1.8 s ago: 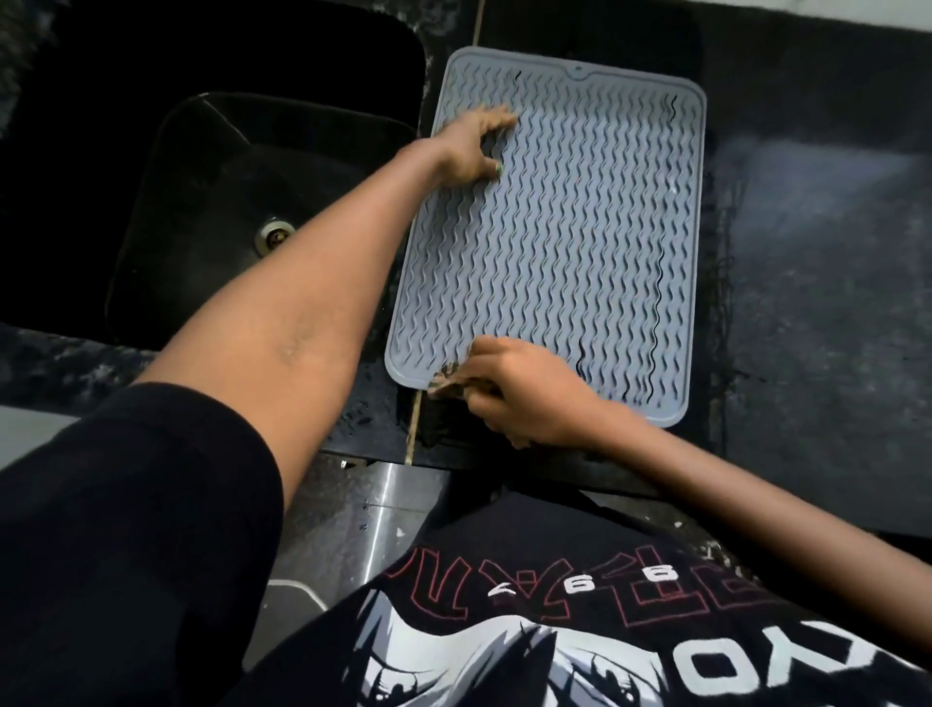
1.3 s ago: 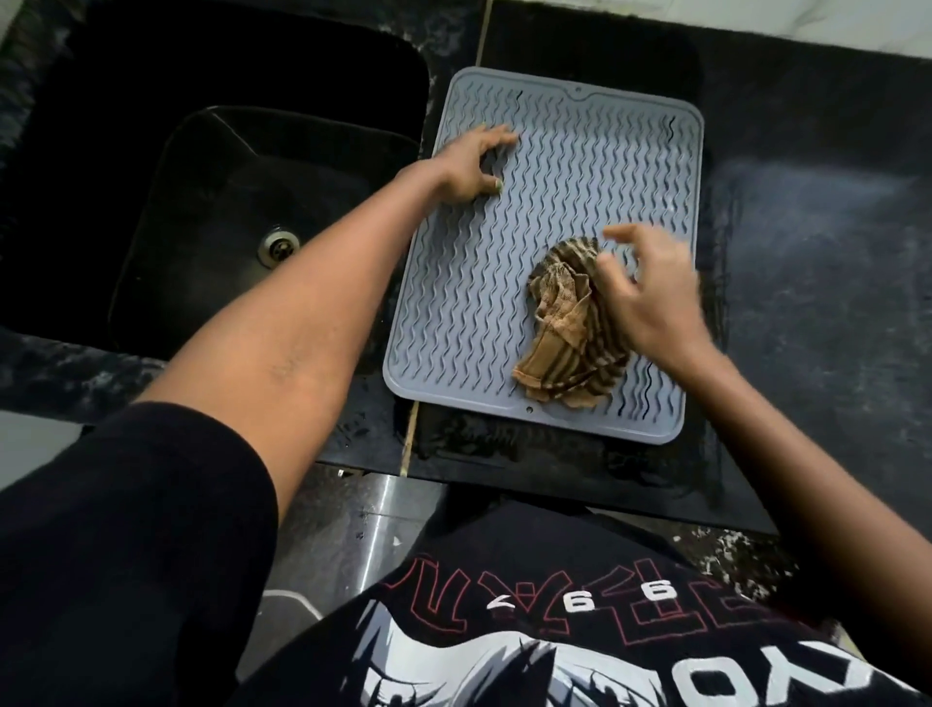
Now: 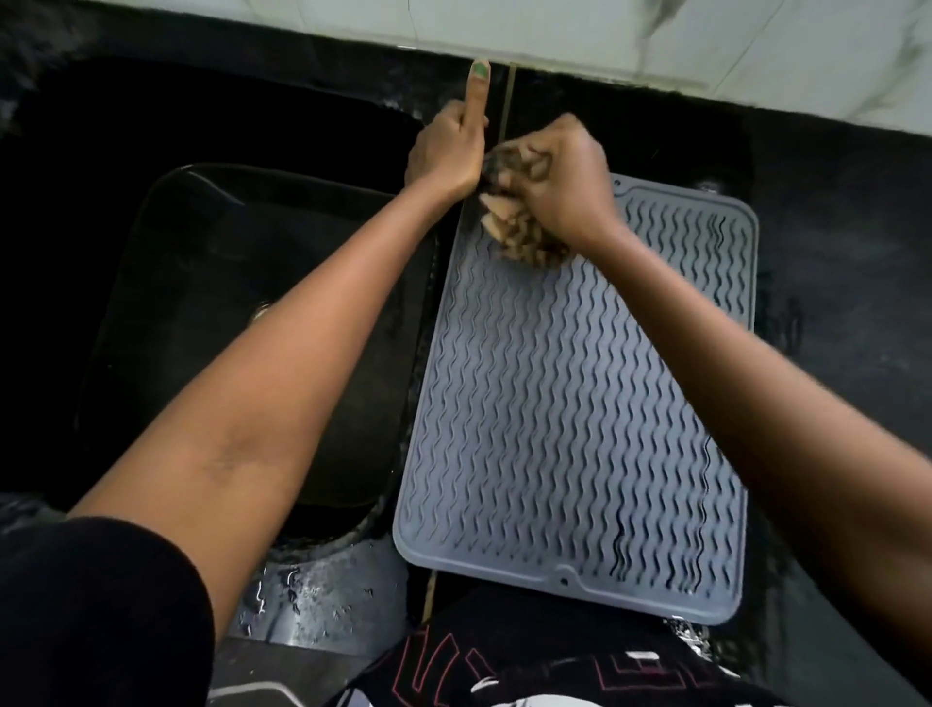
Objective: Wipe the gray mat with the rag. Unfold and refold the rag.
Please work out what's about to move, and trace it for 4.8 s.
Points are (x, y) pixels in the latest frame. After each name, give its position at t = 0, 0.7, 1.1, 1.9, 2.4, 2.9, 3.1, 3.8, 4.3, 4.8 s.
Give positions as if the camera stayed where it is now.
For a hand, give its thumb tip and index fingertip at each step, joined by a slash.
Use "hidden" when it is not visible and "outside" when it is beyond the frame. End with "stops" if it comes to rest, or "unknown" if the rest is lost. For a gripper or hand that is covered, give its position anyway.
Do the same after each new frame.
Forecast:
brown checked rag: (521, 211) (530, 186) (506, 266) (486, 337) (479, 360) (442, 561) (480, 444) (527, 602) (676, 492) (726, 470)
left hand: (480, 67)/(497, 130) (473, 70)/(491, 136) (497, 184)/(499, 166) (540, 206)/(517, 174) (533, 244)/(515, 195) (527, 265)/(518, 200) (527, 291)/(521, 214) (521, 308)/(552, 230) (643, 362)/(671, 398) (674, 418)/(668, 411)
right hand: (503, 177)/(501, 167) (502, 139)/(511, 131) (511, 251)/(499, 211) (481, 323)/(472, 293) (488, 345)/(470, 296) (447, 572)/(422, 540) (474, 420)/(458, 395) (515, 565)/(470, 560) (706, 455)/(668, 419) (803, 414)/(786, 410)

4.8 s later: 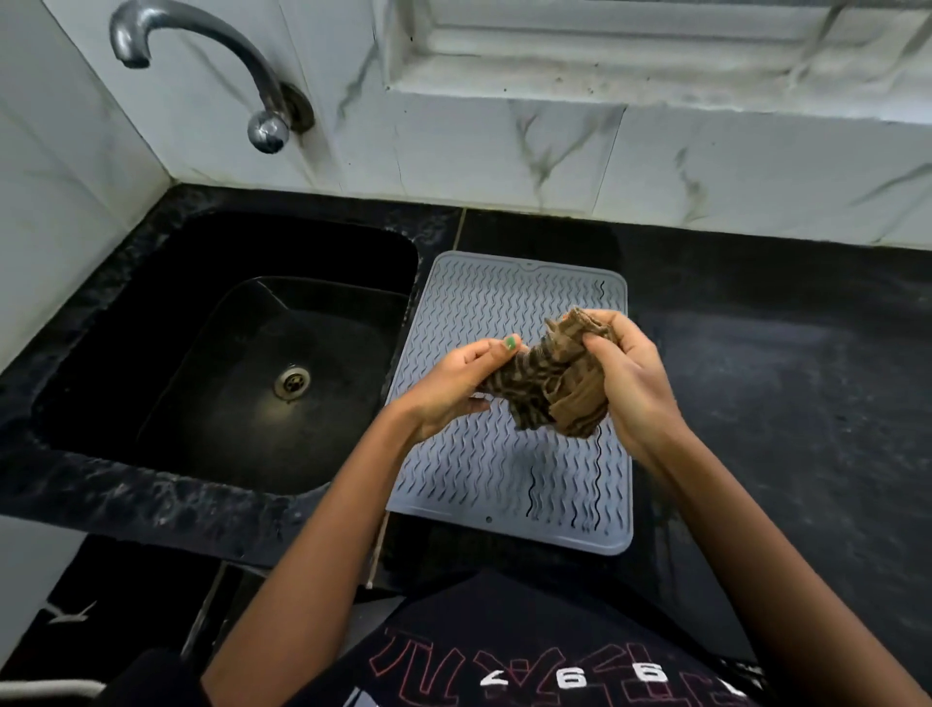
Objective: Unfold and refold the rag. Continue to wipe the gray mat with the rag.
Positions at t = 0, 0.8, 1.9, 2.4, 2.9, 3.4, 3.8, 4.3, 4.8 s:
brown checked rag: (556, 379) (543, 390) (544, 410) (523, 421) (556, 361) (559, 383) (555, 373) (490, 261) (517, 263)
left hand: (515, 343)/(529, 358) (510, 332)/(519, 350) (507, 386)/(512, 398) (522, 327)/(530, 337) (533, 370)/(540, 366) (499, 293)/(506, 327) (483, 305)/(484, 299) (479, 283)/(451, 260) (468, 285)/(446, 256)
right hand: (586, 334)/(565, 324) (607, 363)/(585, 305) (574, 394)/(579, 395) (507, 399)/(524, 372) (597, 272)/(610, 236) (561, 343)/(548, 329) (529, 382)/(542, 346) (494, 248)/(478, 223) (519, 257)/(492, 250)

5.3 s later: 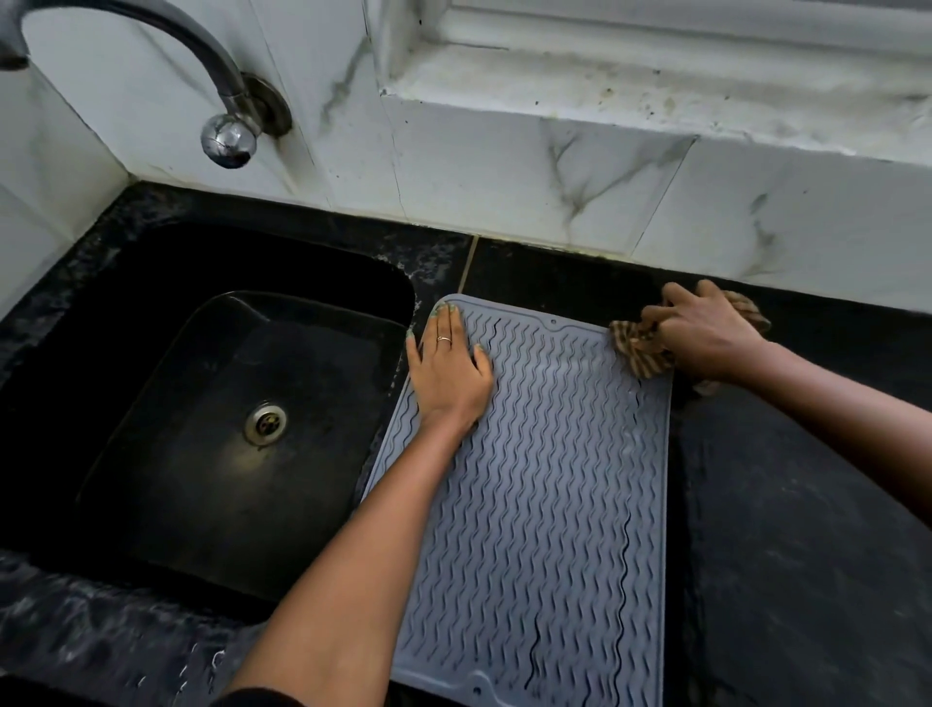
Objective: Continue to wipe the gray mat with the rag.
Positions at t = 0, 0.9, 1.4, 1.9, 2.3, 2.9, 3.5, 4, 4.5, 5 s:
brown checked rag: (673, 343) (681, 359) (628, 394) (735, 309) (740, 352) (643, 400) (635, 436) (630, 662) (625, 466) outside
left hand: (476, 344)/(450, 303) (590, 415)/(606, 378) (590, 396)/(584, 350) (660, 428)/(624, 402) (646, 384)/(627, 386) (617, 365)/(618, 360) (632, 353)/(617, 352) (645, 362)/(618, 356) (615, 406)/(622, 373) (629, 433)/(621, 377)
right hand: (662, 346)/(663, 343) (698, 341)/(676, 304) (641, 406)/(627, 380) (738, 281)/(737, 284) (742, 322)/(727, 323) (650, 434)/(642, 389) (641, 434)/(622, 380) (663, 668)/(604, 634) (638, 495)/(619, 447) outside

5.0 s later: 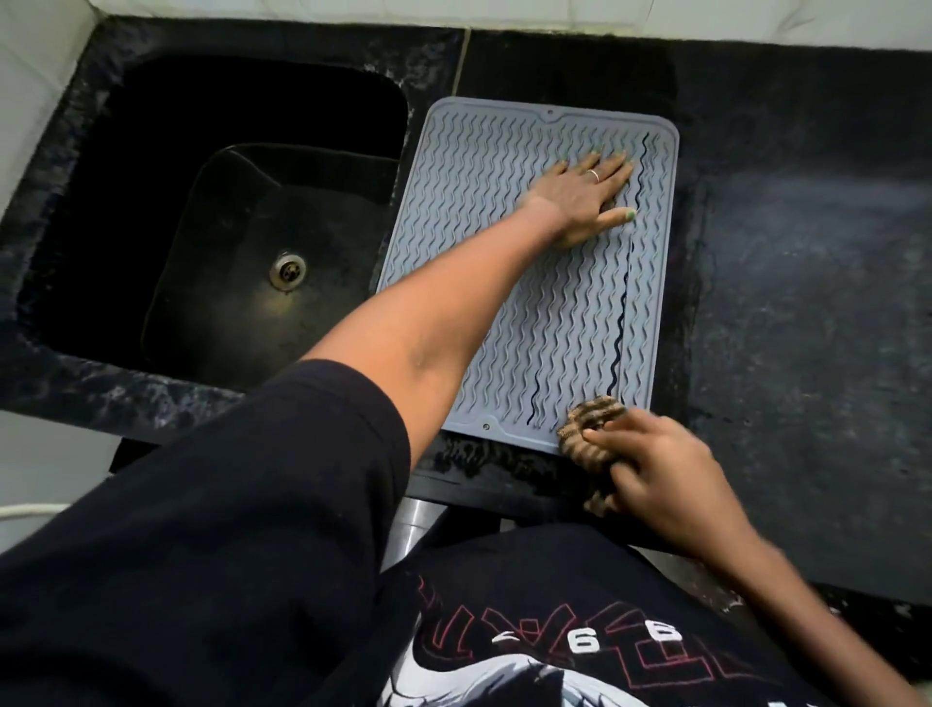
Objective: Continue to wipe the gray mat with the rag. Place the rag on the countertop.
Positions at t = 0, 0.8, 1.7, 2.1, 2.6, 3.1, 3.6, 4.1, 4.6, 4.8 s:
brown checked rag: (594, 445) (570, 410) (579, 429) (419, 355) (503, 405) (416, 401) (412, 298) (437, 432) (576, 175) (553, 155)
left hand: (629, 211)/(625, 160) (548, 256)/(555, 200) (509, 308)/(528, 215) (496, 274)/(520, 209) (491, 279)/(519, 209) (519, 172)/(505, 193) (524, 133)/(512, 181) (524, 169)/(507, 200) (520, 46)/(566, 166) (553, 28)/(594, 102)
right hand: (616, 463)/(583, 438) (585, 401)/(543, 363) (560, 459)/(520, 422) (436, 354)/(390, 324) (476, 436)/(482, 431) (411, 437)/(385, 406) (397, 318)/(388, 298) (426, 411)/(402, 421) (639, 40)/(546, 62) (595, 61)/(549, 29)

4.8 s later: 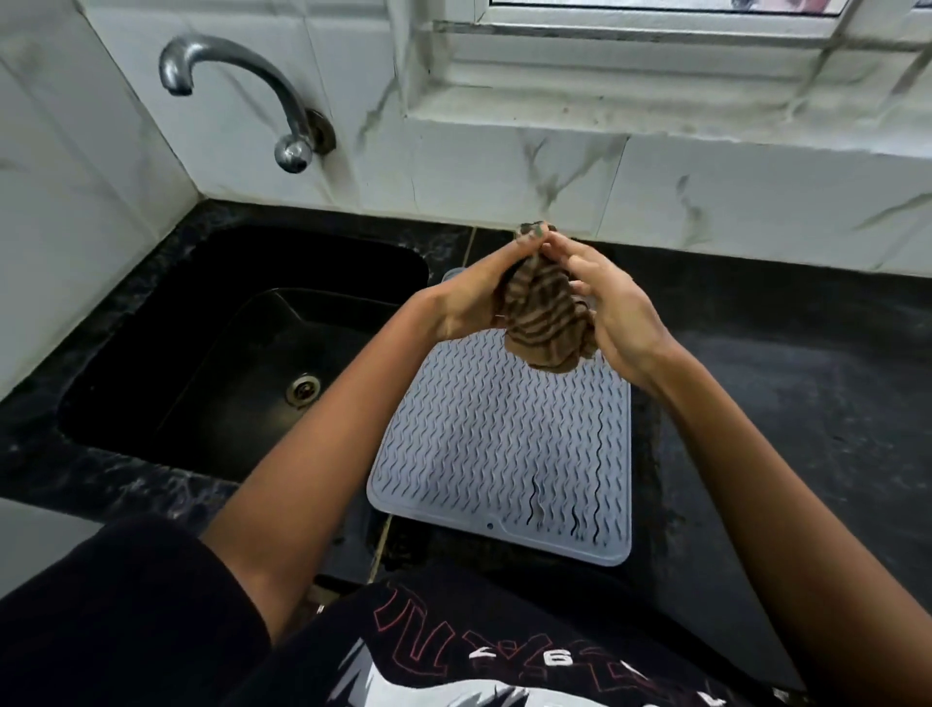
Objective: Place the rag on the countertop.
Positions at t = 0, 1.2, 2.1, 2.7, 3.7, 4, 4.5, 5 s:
brown checked rag: (545, 306) (543, 281) (515, 242) (555, 278) (736, 561) (689, 570) (693, 610) (712, 657)
left hand: (543, 238)/(569, 277) (519, 203)/(530, 216) (459, 135)/(458, 138) (581, 230)/(571, 219) (686, 572)/(693, 567) (696, 600)/(691, 499) (697, 701)/(683, 580) (707, 549)/(674, 521)
right hand: (570, 256)/(541, 238) (562, 239)/(542, 209) (606, 253)/(609, 249) (604, 203)/(589, 201) (798, 639)/(769, 593) (696, 561)/(697, 502) (692, 684)/(712, 590) (719, 598)/(708, 577)

